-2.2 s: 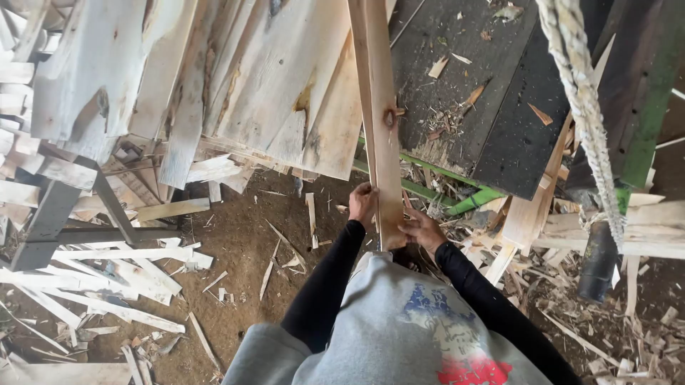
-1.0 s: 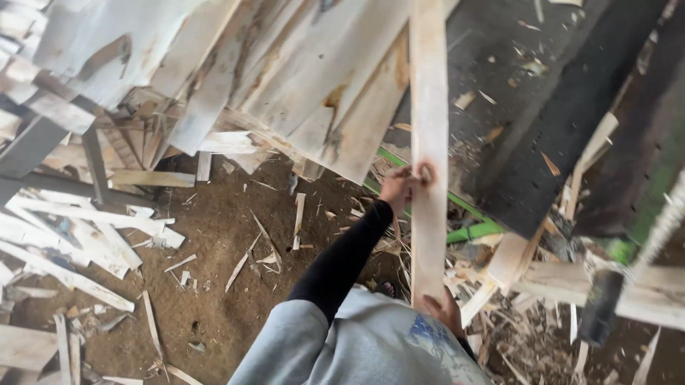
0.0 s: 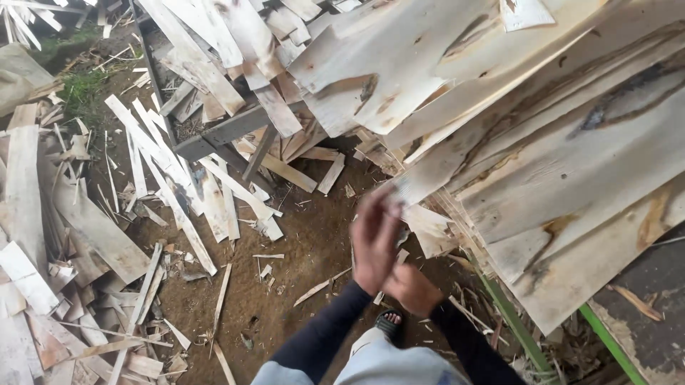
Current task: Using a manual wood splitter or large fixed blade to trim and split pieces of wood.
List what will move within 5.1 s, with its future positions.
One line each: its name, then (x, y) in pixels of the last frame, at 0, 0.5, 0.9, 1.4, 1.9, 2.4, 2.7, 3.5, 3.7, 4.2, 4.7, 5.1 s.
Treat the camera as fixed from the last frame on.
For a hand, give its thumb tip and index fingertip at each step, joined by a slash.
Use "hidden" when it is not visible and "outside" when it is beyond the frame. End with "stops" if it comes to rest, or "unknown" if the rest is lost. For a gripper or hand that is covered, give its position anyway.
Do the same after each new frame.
pale veneer strip: hidden hidden hidden outside outside outside outside (569, 375) (583, 378) (591, 374) outside outside
left hand: (396, 209)/(395, 188) outside outside outside outside outside outside outside outside outside outside outside
right hand: (380, 284)/(388, 291) (430, 373)/(431, 362) outside outside outside outside outside outside outside outside outside outside

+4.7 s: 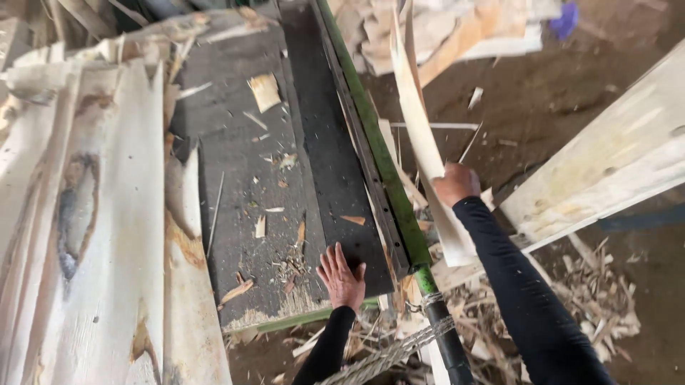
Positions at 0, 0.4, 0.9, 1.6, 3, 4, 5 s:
pale veneer strip: (422, 139) (363, 147) (234, 207) (254, 215) (205, 306) (283, 274) (336, 326)
long notched veneer strip: (426, 134) (335, 166) (204, 282) stops
left hand: (361, 261)/(335, 244) (334, 245)/(319, 214) (252, 310)/(263, 301) (304, 292)/(274, 279) outside (268, 376)/(267, 366) (288, 374)/(285, 365)
right hand: (435, 179)/(444, 176) (360, 174)/(380, 169) (347, 245)/(337, 222) (482, 292)/(476, 276) (280, 190)/(312, 145) (299, 201)/(315, 220) (374, 289)/(385, 279)

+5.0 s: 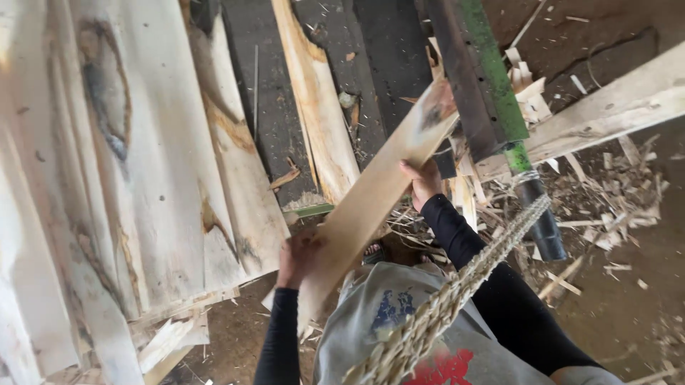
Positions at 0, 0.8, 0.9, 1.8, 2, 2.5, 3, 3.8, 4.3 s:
green lever blade with handle: (474, 59) (490, 52) (498, 42) (473, 43) (464, 49) (465, 45) (465, 54) (469, 52) (468, 64)
pale veneer strip: (369, 198) (356, 123) (358, 123) (304, 116) (278, 123) (259, 95) (394, 99) (395, 93) (345, 103)
braided rope: (455, 297) (483, 294) (548, 288) (460, 287) (426, 294) (396, 299) (373, 296) (391, 296) (478, 294)
left hand: (321, 240)/(316, 233) (314, 128)/(309, 119) (315, 127)/(310, 119) (282, 147)/(274, 141) (281, 148)/(256, 146) (267, 160)/(267, 159) (377, 142)/(366, 124) (377, 146)/(370, 116) (293, 119)/(306, 112)
right hand: (407, 165)/(418, 155) (529, 216)/(531, 186) (547, 210)/(549, 189) (510, 219)/(512, 206) (500, 216)/(512, 204) (507, 209)/(510, 204) (503, 217)/(506, 193) (508, 218)/(509, 182) (503, 215)/(517, 175)

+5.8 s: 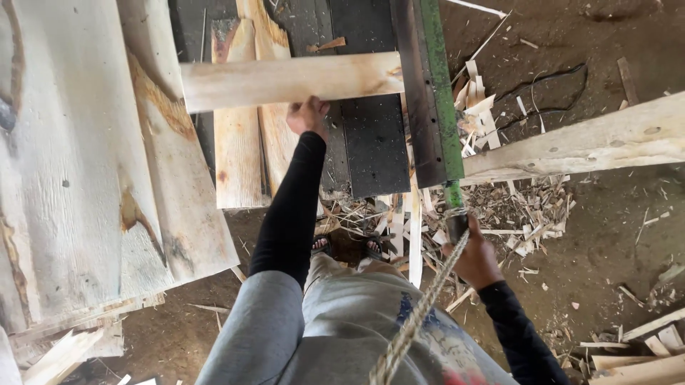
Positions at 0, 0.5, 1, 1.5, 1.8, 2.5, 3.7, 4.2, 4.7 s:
pale veneer strip: (294, 80) (296, 87) (277, 101) (341, 126) (337, 125) (355, 110) (378, 75) stops
braided rope: (421, 310) (389, 314) (409, 308) (423, 310) (409, 317) (344, 319) (357, 328) (365, 313) (360, 298)
left hand: (314, 98)/(310, 99) (317, 100)/(313, 103) (302, 106)/(297, 105) (321, 172)/(296, 153) (329, 197)/(309, 164) (353, 168)/(337, 147) (378, 125)/(355, 89) stops
right hand: (449, 244)/(462, 216) (437, 247)/(451, 225) (443, 244)/(458, 224) (449, 245)/(462, 226) (449, 243)/(463, 226) (454, 240)/(462, 223) (440, 241)/(460, 208) (441, 238)/(464, 205) (449, 246)/(468, 205)

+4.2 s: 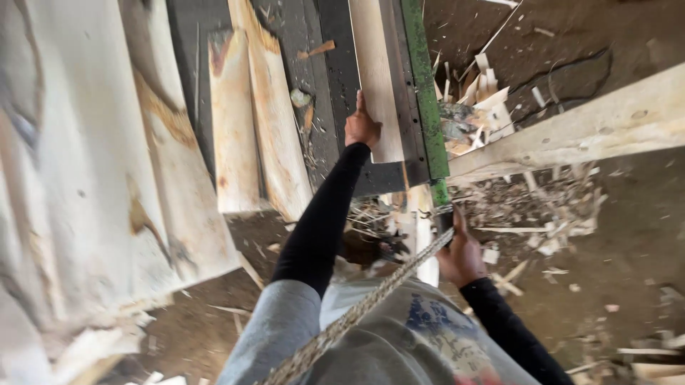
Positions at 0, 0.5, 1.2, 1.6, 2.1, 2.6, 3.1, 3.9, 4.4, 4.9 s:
green lever blade with handle: (416, 86) (426, 85) (413, 94) (407, 77) (405, 70) (411, 67) (411, 66) (427, 77) (421, 82) (418, 93)
pale veneer strip: (375, 75) (378, 71) (373, 79) (337, 100) (236, 117) (150, 133) stops
pale veneer strip with reddish knot at end: (234, 121) (234, 121) (234, 121) (234, 121) (234, 121) (233, 115) (202, 101) (377, 92) (382, 85) (381, 91)
braided rope: (359, 310) (352, 294) (337, 311) (280, 335) (227, 336) (356, 320) (339, 317) (353, 312) (340, 314) (341, 319)
left hand: (379, 124)/(355, 87) (381, 123)/(359, 88) (377, 128)/(353, 95) (354, 164)/(355, 158) (256, 199)/(263, 197) (263, 168)/(228, 152) (203, 158)/(200, 151) (373, 146)/(354, 119) (379, 138)/(363, 109) (372, 137)/(362, 108)
right hand: (438, 236)/(462, 202) (445, 244)/(465, 202) (431, 243)/(446, 213) (435, 244)/(446, 223) (434, 242)/(445, 225) (435, 240)/(451, 223) (439, 242)/(447, 225) (450, 245)/(458, 213) (442, 243)/(455, 205) (438, 232)/(447, 214)

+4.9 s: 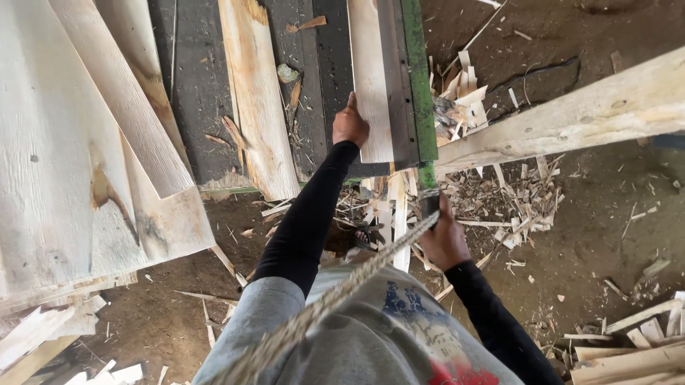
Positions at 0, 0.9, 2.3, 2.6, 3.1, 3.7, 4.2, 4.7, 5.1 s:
green lever blade with handle: (409, 75) (408, 77) (402, 38) (406, 35) (410, 54) (410, 63) (408, 47) (406, 52) (409, 54)
pale veneer strip with reddish knot at end: (370, 73) (340, 77) (125, 105) stops
long notched veneer strip: (255, 70) (255, 70) (248, 50) (230, 37) (276, 76) (271, 85) (272, 109) (270, 121) (273, 118)
braided rope: (326, 303) (304, 303) (346, 290) (336, 291) (335, 301) (309, 312) (265, 306) (242, 317) (212, 316)
left hand: (359, 121)/(350, 90) (348, 125)/(337, 110) (290, 153)/(259, 126) (260, 139)/(259, 140) (280, 169)/(288, 168) (293, 171)/(291, 164) (266, 219)/(271, 207) (270, 232)/(268, 216) (316, 207)/(276, 183)

